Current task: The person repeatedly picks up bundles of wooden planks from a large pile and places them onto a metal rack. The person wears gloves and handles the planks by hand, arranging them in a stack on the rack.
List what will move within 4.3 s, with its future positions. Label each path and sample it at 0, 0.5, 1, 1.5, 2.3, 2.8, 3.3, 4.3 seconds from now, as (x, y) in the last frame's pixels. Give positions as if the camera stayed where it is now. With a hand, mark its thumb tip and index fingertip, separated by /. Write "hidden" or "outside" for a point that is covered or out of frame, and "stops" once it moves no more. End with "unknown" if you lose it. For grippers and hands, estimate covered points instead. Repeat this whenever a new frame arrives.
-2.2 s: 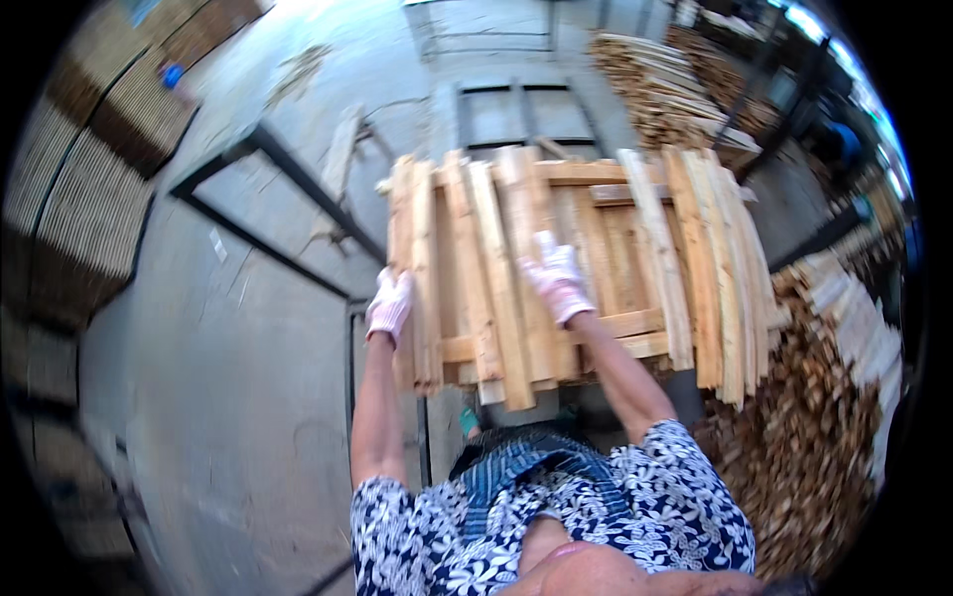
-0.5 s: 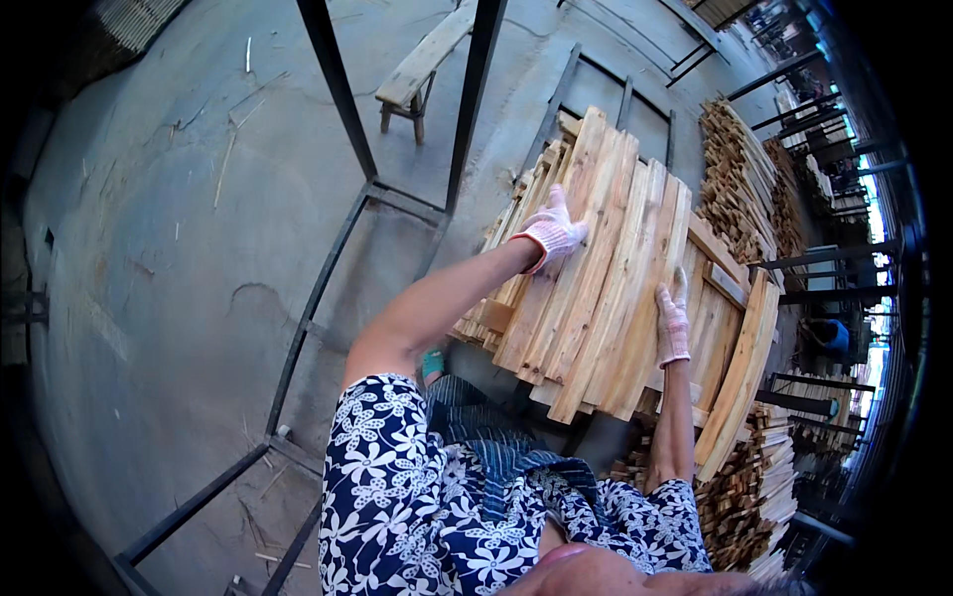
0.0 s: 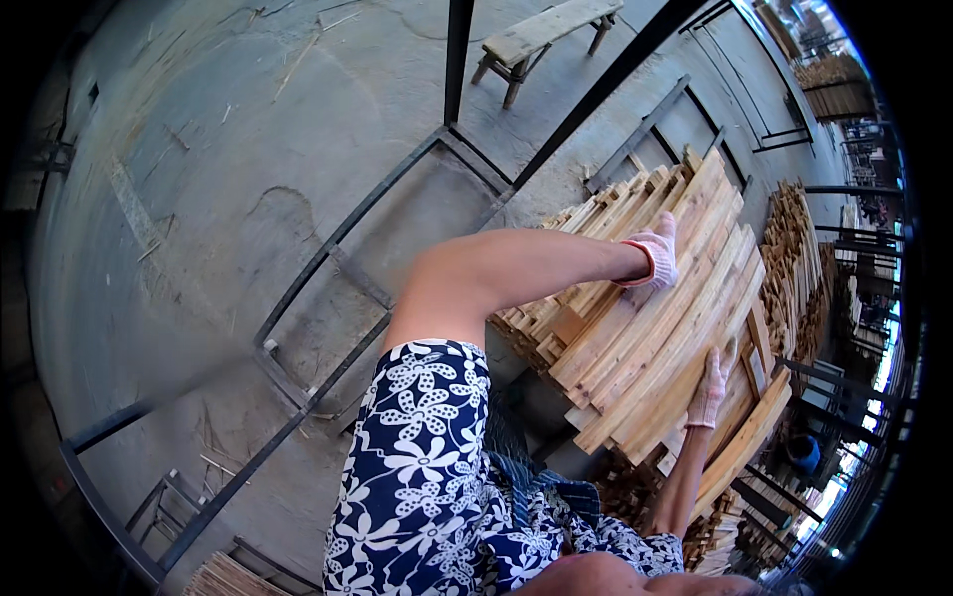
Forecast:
row of wooden planks: (655, 305) (653, 307) (654, 297) (634, 265) (634, 254) stops
pale wooden plank: (712, 346) (705, 344) (699, 347) (697, 329) (688, 324) stops
left hand: (665, 277)/(657, 215) (680, 273)/(658, 203) (662, 272)/(651, 214) (656, 198)/(626, 170) (679, 575)/(692, 570) outside outside outside/(670, 590)
right hand: (717, 349)/(729, 336) (718, 345)/(735, 335) (687, 356)/(711, 347) (677, 332)/(697, 324) outside outside outside outside

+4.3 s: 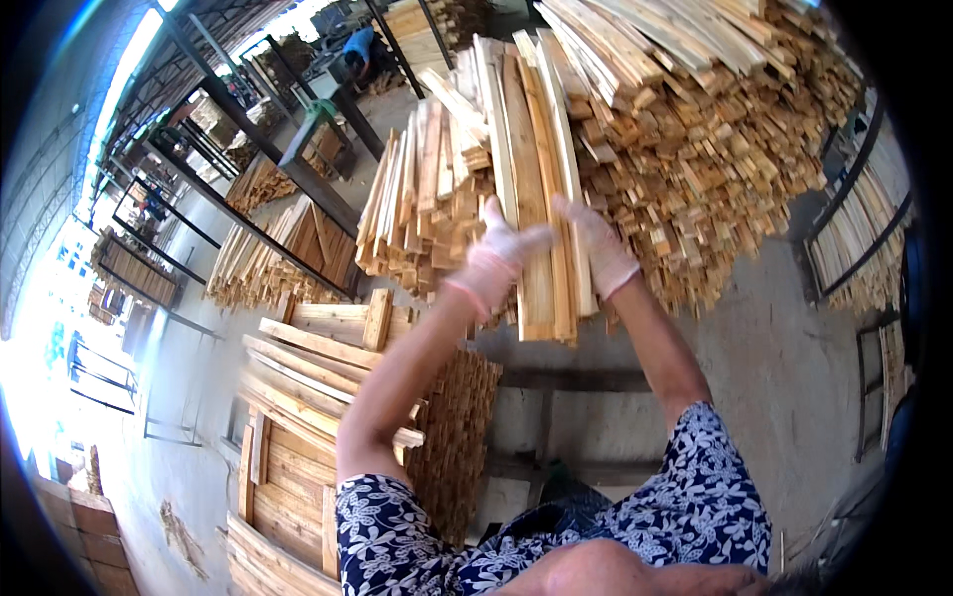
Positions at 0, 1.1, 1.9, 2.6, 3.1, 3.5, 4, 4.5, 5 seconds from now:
bundle of pale wooden planks: (536, 186) (290, 495) (295, 501) (297, 507) (300, 517) (296, 521) (294, 528) (299, 516) (297, 515)
left hand: (564, 226)/(510, 210) (317, 514)/(294, 519) (325, 524)/(306, 525) (328, 530)/(322, 526) (328, 540)/(322, 537) (343, 537)/(318, 536) (367, 559)/(319, 543) (383, 564)/(336, 545) (371, 569)/(335, 552)
right hand: (588, 204)/(561, 210) (313, 496)/(304, 461) (312, 480)/(294, 445) (306, 505)/(291, 466) (311, 510)/(293, 476) (310, 517)/(291, 485) (308, 532)/(285, 496) (307, 499)/(292, 472) (312, 502)/(300, 492)

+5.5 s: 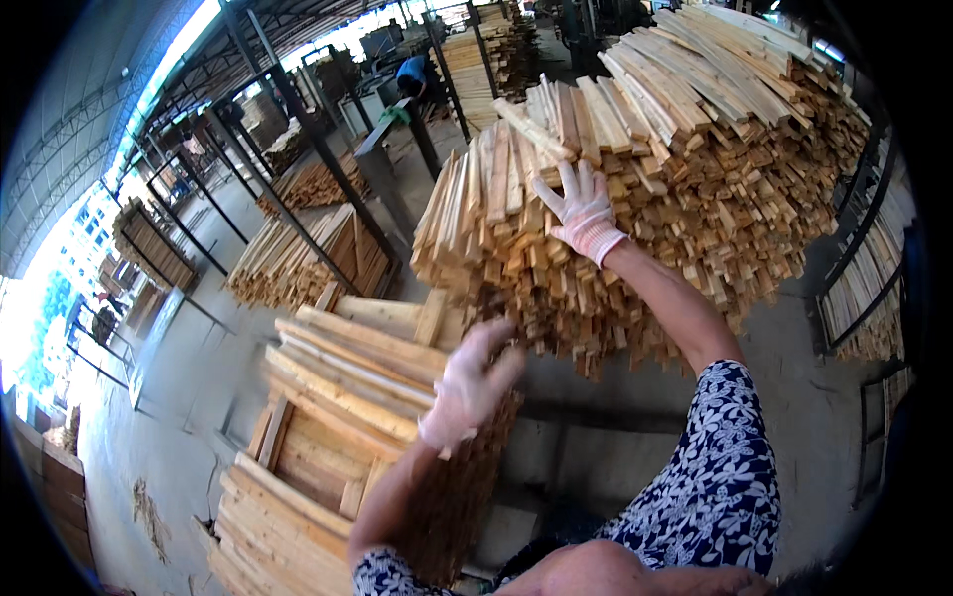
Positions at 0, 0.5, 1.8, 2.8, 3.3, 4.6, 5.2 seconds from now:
bundle of yellow and reddish planks: (533, 131) (564, 122) (573, 282) (296, 478) (304, 475) outside (265, 586)
orange-brown wooden planks: hidden (584, 122) (609, 273) (323, 425) (329, 431) (321, 485) (324, 499)
left hand: (515, 354)/(504, 322) (541, 141)/(530, 143) (564, 291)/(564, 287) (327, 466)/(316, 453) (328, 462)/(315, 465) (306, 588)/(269, 588) (305, 589)/(268, 589)
right hand: (554, 232)/(536, 180) (560, 192)/(544, 164) (615, 287)/(601, 272) (314, 435)/(315, 408) (321, 439)/(333, 409) (301, 488)/(308, 470) (310, 524)/(293, 487)

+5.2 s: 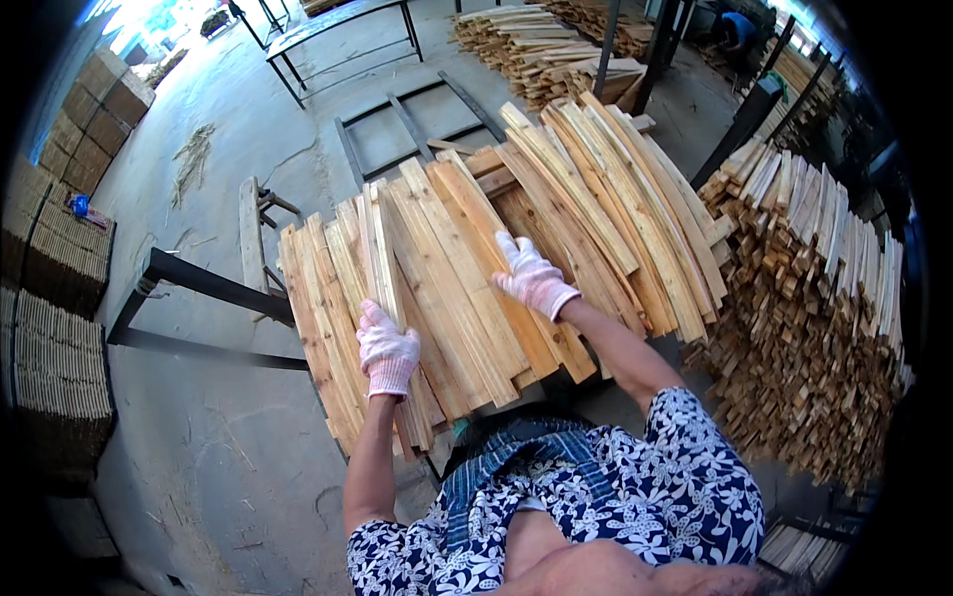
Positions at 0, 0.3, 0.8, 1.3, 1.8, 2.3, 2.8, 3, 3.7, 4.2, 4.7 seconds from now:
orange-brown wooden planks: (536, 268) (581, 255) (585, 246) (571, 244) (547, 244) (545, 246) (546, 245) (556, 237) (600, 251) (595, 247) (563, 235)
right hand: (496, 277)/(508, 231) (572, 227)/(573, 187) (581, 230)/(575, 197) (569, 245)/(566, 206) (529, 241)/(545, 204) (530, 247)/(543, 206) (533, 239)/(528, 221) (547, 218)/(543, 207) (588, 247)/(591, 211) (586, 254)/(590, 200) (537, 224)/(544, 195)

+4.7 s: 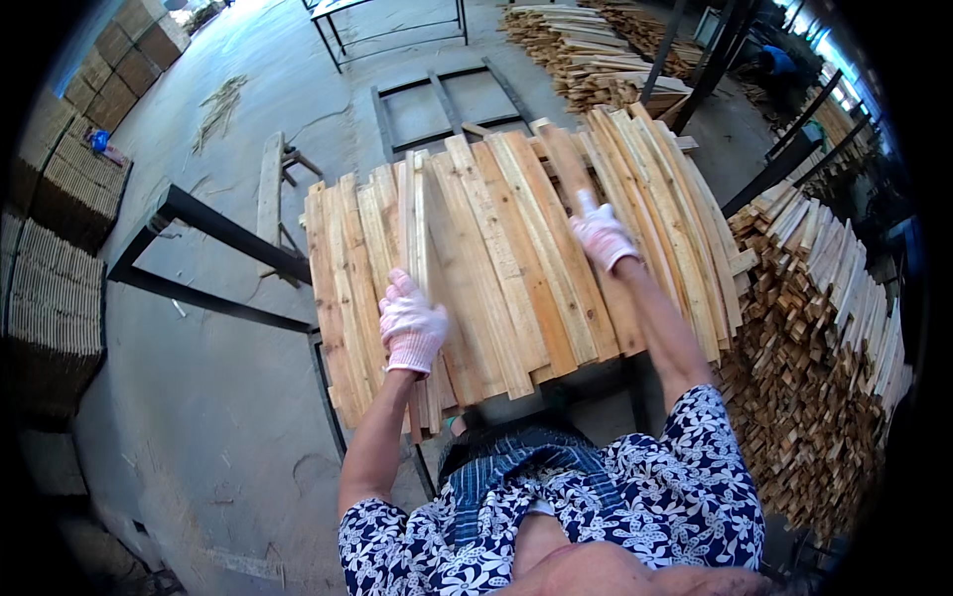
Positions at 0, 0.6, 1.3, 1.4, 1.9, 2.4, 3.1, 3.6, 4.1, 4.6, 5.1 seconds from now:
bundle of yellow and reddish planks: (417, 283) (415, 287) (419, 284) (418, 285) (397, 295) (283, 405) (335, 350) (327, 351) (678, 226) (747, 245) (705, 239)
orange-brown wooden planks: (593, 235) (624, 237) (607, 235) (607, 235) (598, 226) (622, 203) (647, 222) (599, 234) stops
small bunch of tan planks: (652, 231) (652, 231) (652, 231) (652, 231) (652, 231) (652, 231) (652, 231) (652, 231) (652, 231) (655, 238) (612, 238)
left hand: (434, 308)/(385, 275) (425, 307)/(383, 274) (444, 304)/(401, 272) (437, 304)/(396, 274) (418, 286)/(381, 260) (283, 356)/(289, 340) (349, 311)/(363, 316) (312, 305)/(290, 289) (611, 193)/(604, 190) (677, 236)/(623, 202) (623, 207)/(565, 177)
right hand: (570, 220)/(580, 193) (621, 222)/(618, 198) (592, 219)/(598, 194) (592, 219)/(599, 193) (587, 208)/(587, 185) (635, 212)/(642, 200) (654, 236)/(652, 220) (586, 225)/(597, 193) (648, 218)/(631, 196) (726, 250)/(728, 226) (676, 233)/(675, 206)

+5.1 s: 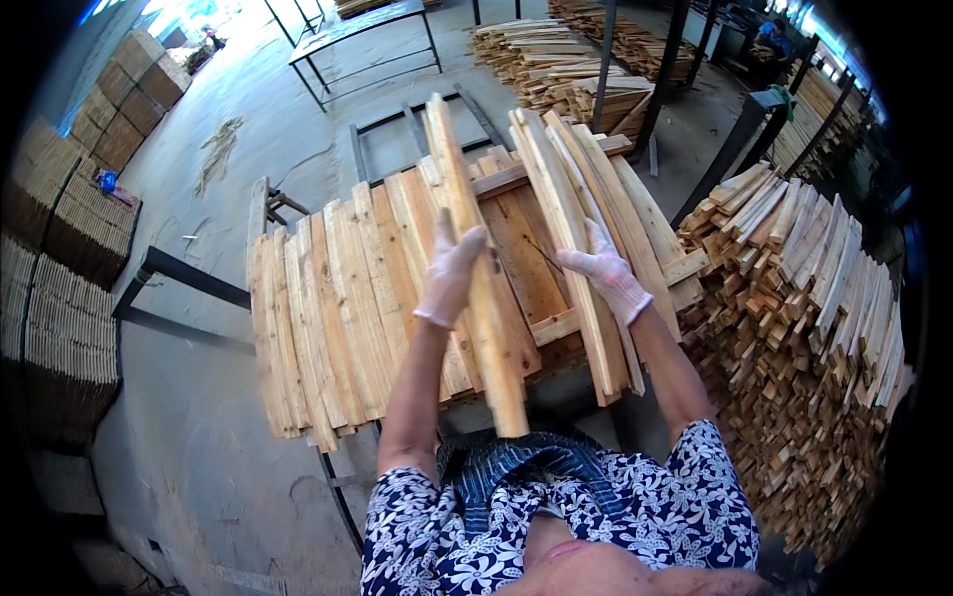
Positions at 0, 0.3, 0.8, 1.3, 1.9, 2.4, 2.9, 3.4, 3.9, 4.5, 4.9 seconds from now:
bundle of yellow and reddish planks: (573, 256) (506, 259) (521, 253) (500, 256) (500, 256) (500, 256) (500, 256) (500, 256) (500, 256) hidden hidden
small bunch of tan planks: (474, 268) (341, 312) (337, 332) (342, 329) (361, 325) (426, 288) (418, 310) (364, 450) (438, 440) (399, 455) (391, 446)
yellowish wooden planks: hidden (579, 251) (579, 251) (576, 254) (554, 219) (438, 268) (422, 296) (399, 267) (375, 256) (330, 194) (326, 193)
left hand: (485, 234)/(443, 210) (360, 297)/(313, 267) (346, 335)/(303, 323) (351, 336)/(323, 332) (362, 299)/(353, 309) (425, 267)/(408, 258) (370, 265)/(383, 266) (331, 444)/(347, 436) (405, 440)/(401, 432) (435, 457)/(410, 438) (424, 443)/(394, 424)
right hand: (563, 252)/(584, 219) (491, 257)/(518, 223) (522, 254)/(543, 223) (529, 237)/(540, 222) (551, 205)/(543, 197) (402, 249)/(406, 228) (409, 308)/(400, 268) (420, 278)/(387, 263) (394, 269)/(366, 247) (327, 208)/(317, 198) (326, 204)/(310, 192)

